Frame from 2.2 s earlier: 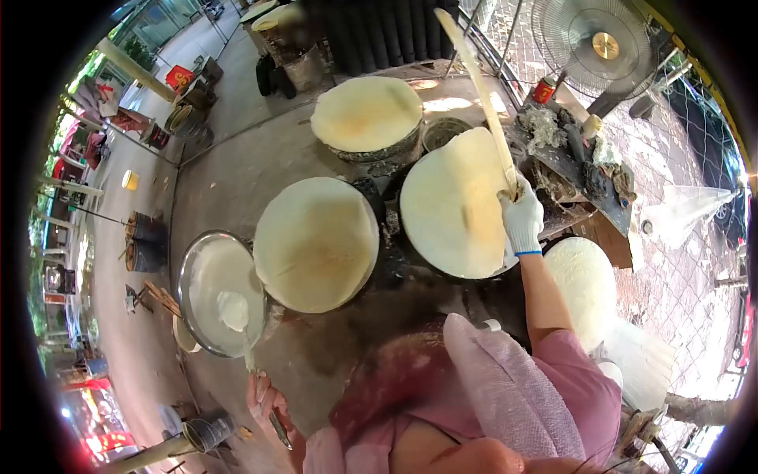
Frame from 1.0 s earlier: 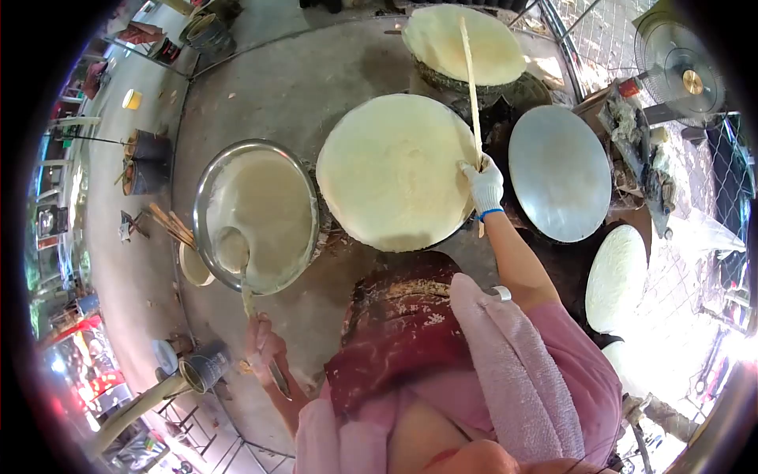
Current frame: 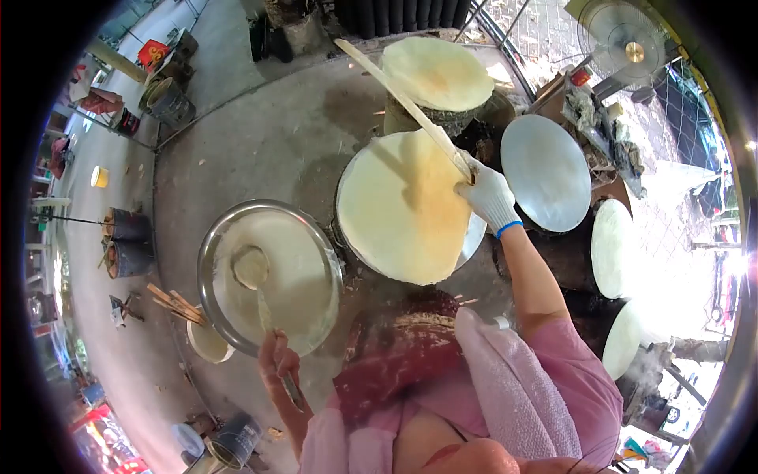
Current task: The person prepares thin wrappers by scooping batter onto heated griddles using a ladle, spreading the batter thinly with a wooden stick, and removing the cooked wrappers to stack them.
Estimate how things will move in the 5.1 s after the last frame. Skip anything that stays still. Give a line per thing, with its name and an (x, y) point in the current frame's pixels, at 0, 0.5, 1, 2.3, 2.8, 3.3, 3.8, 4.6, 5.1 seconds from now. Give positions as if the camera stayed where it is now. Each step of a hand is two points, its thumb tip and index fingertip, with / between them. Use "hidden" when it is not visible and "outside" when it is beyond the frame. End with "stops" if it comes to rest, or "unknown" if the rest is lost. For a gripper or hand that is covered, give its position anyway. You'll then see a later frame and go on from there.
metal ladle: (264, 312) (269, 323) (329, 331) (502, 178) (491, 227) (411, 293) (407, 316) (305, 321) (296, 370)
long flat wooden stick: (409, 107) outside (398, 85) (515, 214) (507, 259) (435, 317) (431, 339) (323, 338) (321, 385)
thin round cooked wrapper: (405, 207) (447, 85) (432, 66) (435, 74) stops
dark greasy wiping rag: hidden hidden hidden (627, 146) (624, 151) (548, 208) (519, 116) (553, 230) (474, 165)
left hand: (264, 333)/(278, 331) (275, 344)/(287, 338) (344, 364)/(357, 351) (511, 203)/(503, 189) (501, 273)/(509, 259) (412, 330)/(425, 320) (419, 355)/(431, 336) (300, 348)/(306, 334) (299, 398)/(303, 383)
right hand: (462, 189)/(464, 157) (471, 15)/(468, 10) (435, 81)/(427, 70) (627, 150)/(639, 156) (632, 151)/(628, 148) (550, 224)/(538, 215) (523, 129)/(513, 112) (540, 247)/(552, 231) (472, 179)/(479, 160)

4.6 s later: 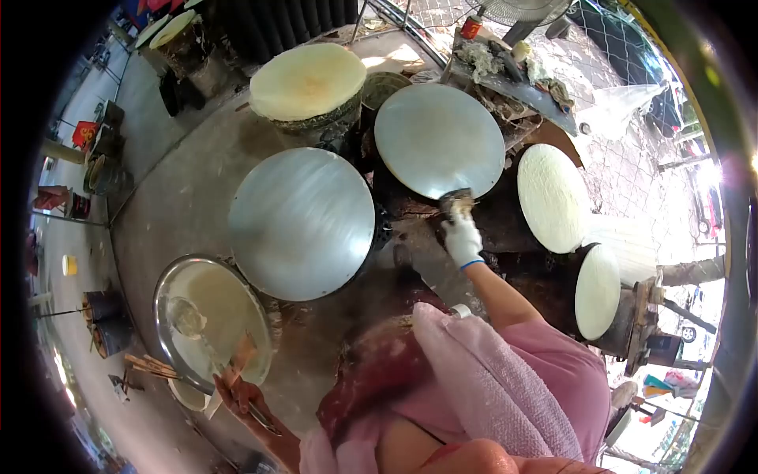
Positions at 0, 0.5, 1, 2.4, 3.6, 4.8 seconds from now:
metal ladle: (213, 359) (224, 402) (254, 440) (219, 432) (234, 332) (243, 338)
long flat wooden stick: (232, 371) (248, 412) (279, 441) (245, 443) (258, 338) (267, 324)
dark greasy wiping rag: (456, 201) (341, 163) (224, 286) (339, 292) (456, 119) hidden
left hand: (215, 383)/(217, 370) (234, 427)/(232, 413) (281, 457)/(261, 448) (230, 450)/(232, 446) (236, 347)/(243, 331) (247, 348)/(246, 357)
right hand: (446, 224)/(455, 203) (342, 178)/(347, 156) (239, 285)/(226, 289) (351, 317)/(339, 294) (457, 110)/(457, 101) (319, 374)/(322, 355)

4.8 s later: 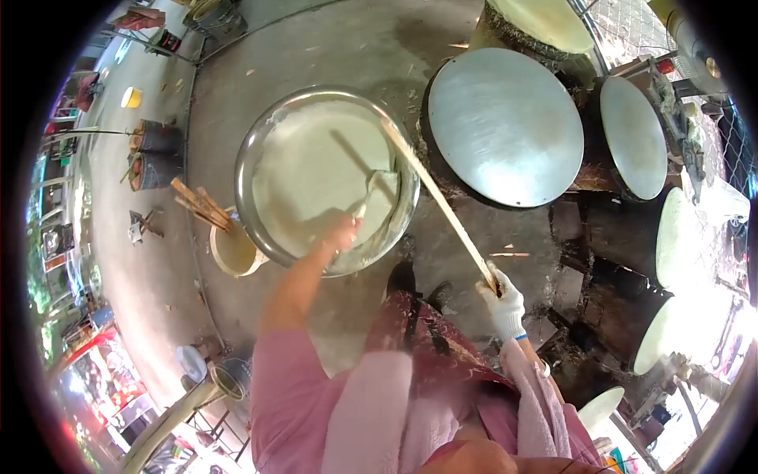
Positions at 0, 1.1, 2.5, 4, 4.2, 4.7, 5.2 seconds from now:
metal ladle: (362, 209) (230, 221) (573, 111) (408, 181) (418, 189) (428, 205) (412, 234)
long flat wooden stick: (441, 201) (549, 225) (598, 132) (540, 115) (563, 86) (531, 100) (538, 127)
left hand: (363, 222)/(352, 232) (215, 226)/(243, 230) (580, 120)/(577, 133) (430, 208)/(430, 216) (449, 219)/(445, 224) (458, 228)/(457, 232) (439, 254)/(431, 256)
right hand: (481, 284)/(493, 264) (524, 335)/(532, 312) (604, 205)/(611, 189) (581, 166)/(571, 164) (599, 139)/(590, 133) (583, 144)/(571, 137) (592, 142)/(578, 137)

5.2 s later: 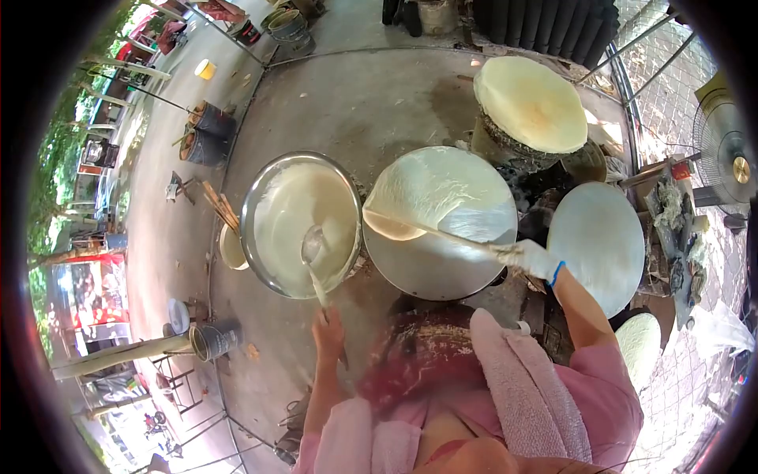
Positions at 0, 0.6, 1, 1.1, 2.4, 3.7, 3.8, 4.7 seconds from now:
metal ladle: (320, 290) (355, 242) (378, 305) (382, 308) (287, 322) (319, 344) (324, 342) (420, 230)
long flat wooden stick: (444, 235) (449, 206) (468, 278) (473, 268) (422, 282) (444, 204) (504, 228) (476, 285)
left hand: (332, 311)/(331, 310) (350, 276)/(342, 275) (363, 338)/(361, 334) (367, 335)/(365, 333) (302, 343)/(302, 344) (333, 366)/(335, 366) (337, 361)/(339, 363) (424, 246)/(418, 254)
right hand: (499, 258)/(493, 249) (501, 231)/(495, 222) (506, 313)/(500, 302) (483, 330)/(473, 322) (446, 325)/(454, 329) (488, 271)/(497, 251) (503, 302)/(513, 286) (487, 339)/(495, 326)

